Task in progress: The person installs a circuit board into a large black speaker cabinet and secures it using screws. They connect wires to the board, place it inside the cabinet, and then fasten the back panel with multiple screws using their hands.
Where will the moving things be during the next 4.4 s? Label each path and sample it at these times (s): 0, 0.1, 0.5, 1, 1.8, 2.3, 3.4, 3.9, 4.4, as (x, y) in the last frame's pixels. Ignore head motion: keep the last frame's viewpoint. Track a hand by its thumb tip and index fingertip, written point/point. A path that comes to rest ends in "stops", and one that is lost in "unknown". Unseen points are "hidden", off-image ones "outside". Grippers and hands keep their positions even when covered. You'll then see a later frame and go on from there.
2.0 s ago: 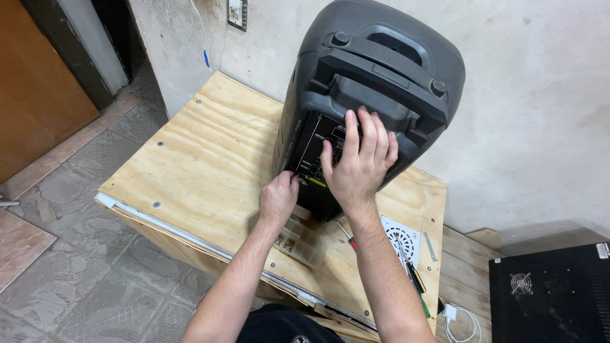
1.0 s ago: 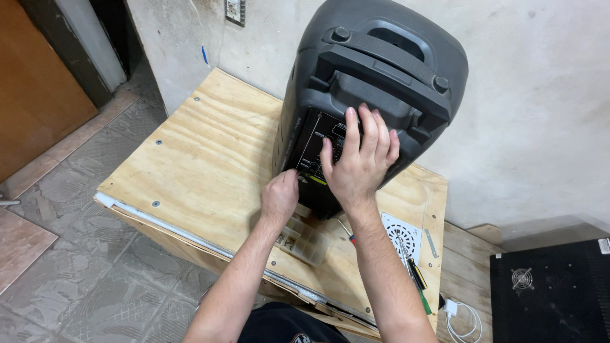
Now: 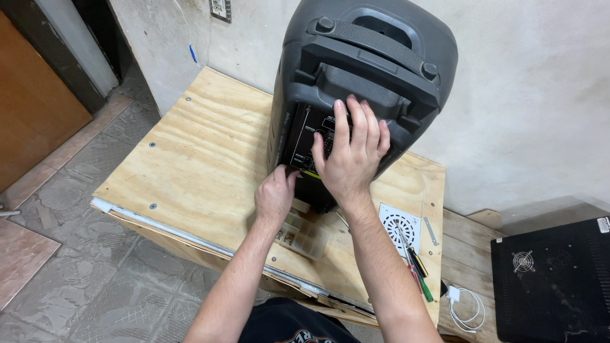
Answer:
left hand: (295, 173)/(285, 171) (291, 171)/(285, 173) (293, 170)/(286, 171) (291, 171)/(286, 174) (291, 170)/(285, 177) (294, 179)/(287, 180) (283, 221)/(287, 216) (287, 220)/(288, 220) (288, 218)/(290, 218)
right hand: (319, 132)/(338, 102) (319, 132)/(338, 102) (318, 132)/(338, 102) (319, 132)/(338, 102) (319, 133)/(338, 103) (319, 132)/(338, 103) (311, 235)/(309, 233) (283, 235)/(286, 233) (282, 242)/(286, 240)

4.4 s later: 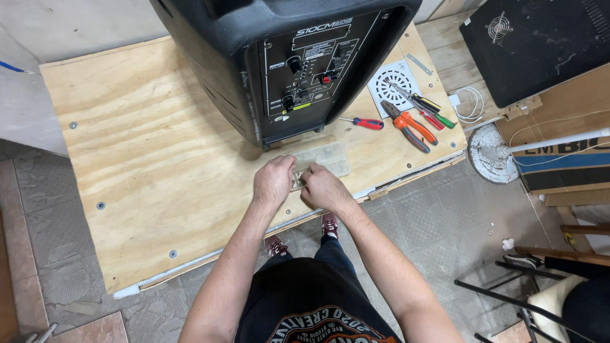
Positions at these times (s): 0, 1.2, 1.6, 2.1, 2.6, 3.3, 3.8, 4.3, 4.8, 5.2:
small metal screw: hidden hidden hidden hidden hidden (313, 162) (328, 139) (348, 102) (344, 80) (345, 77)
left hand: (294, 165)/(295, 162) (293, 167)/(295, 163) (293, 166)/(294, 162) (293, 166)/(294, 162) (293, 165)/(293, 161) (307, 166)/(310, 158) (318, 143)/(322, 139) (325, 107)/(324, 108) (329, 101)/(332, 93) (323, 99)/(326, 91)
right hand: (305, 188)/(305, 182) (301, 185)/(305, 184) (303, 186)/(307, 184) (304, 185)/(307, 181) (307, 180)/(309, 178) (315, 168)/(315, 165) (331, 146)/(330, 142) (351, 108)/(349, 105) (346, 83)/(343, 83) (346, 83)/(350, 77)

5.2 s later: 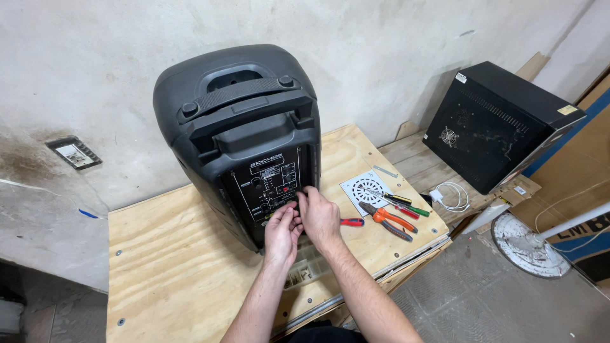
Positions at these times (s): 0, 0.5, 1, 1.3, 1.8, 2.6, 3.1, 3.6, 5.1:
large black speaker cabinet: (245, 145) (245, 145) (245, 145) (245, 145) (245, 145) (245, 145) (244, 166) (236, 159) (232, 143)
left hand: (291, 208)/(294, 203) (290, 211)/(293, 205) (290, 210)/(293, 204) (290, 210)/(293, 205) (290, 211)/(292, 206) (276, 251)/(275, 247) (249, 241)/(226, 230) (239, 216)/(218, 203) (229, 207)/(211, 192)
right hand: (300, 194)/(304, 190) (300, 194)/(304, 191) (297, 193)/(304, 193) (300, 193)/(302, 193) (317, 192)/(319, 194) (297, 233)/(297, 235) (302, 211)/(317, 192) (294, 194)/(311, 171) (282, 200)/(304, 179)

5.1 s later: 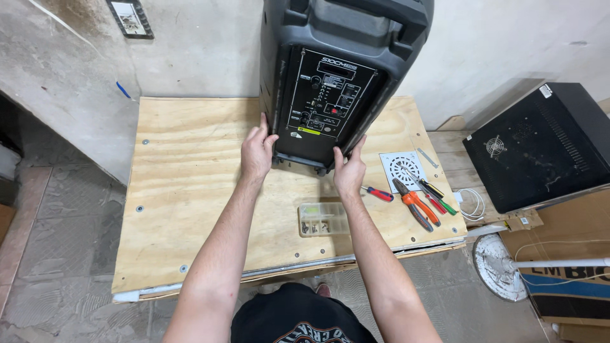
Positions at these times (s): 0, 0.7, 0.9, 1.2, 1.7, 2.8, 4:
large black speaker cabinet: (334, 67) (332, 71) (331, 71) (330, 64) (325, 53) (334, 50) (342, 94)
small metal screw: hidden hidden hidden hidden hidden (264, 110) (283, 165)
left hand: (277, 135)/(265, 112) (288, 171)/(282, 167) (288, 177)/(282, 173) (292, 170)/(285, 167) (288, 167)/(285, 169) (261, 110)/(261, 110) (281, 168)/(279, 165)
right hand: (335, 148)/(365, 135) (334, 148)/(365, 136) (335, 147)/(364, 134) (335, 143)/(365, 131) (335, 138)/(363, 125) (339, 142)/(367, 128) (360, 178)/(372, 158)

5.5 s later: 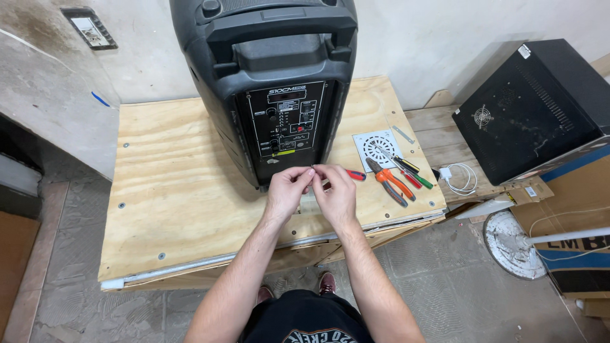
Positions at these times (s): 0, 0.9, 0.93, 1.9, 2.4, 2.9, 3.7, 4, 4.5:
small metal screw: (313, 168) (317, 137) (317, 138) (316, 135) (318, 133) (315, 132) (315, 133) hidden hidden
left hand: (313, 170)/(314, 168) (315, 138)/(318, 140) (314, 138)/(317, 140) (313, 136)/(314, 139) (310, 141)/(313, 144) (307, 145)/(310, 148) (295, 147)/(299, 152) (277, 160)/(285, 163) (268, 168)/(266, 160)
right hand: (316, 173)/(312, 166) (322, 140)/(320, 137) (322, 140)/(320, 137) (321, 137)/(320, 134) (318, 136)/(319, 133) (315, 136)/(317, 134) (313, 134)/(317, 134) (307, 140)/(318, 136) (269, 169)/(265, 163)

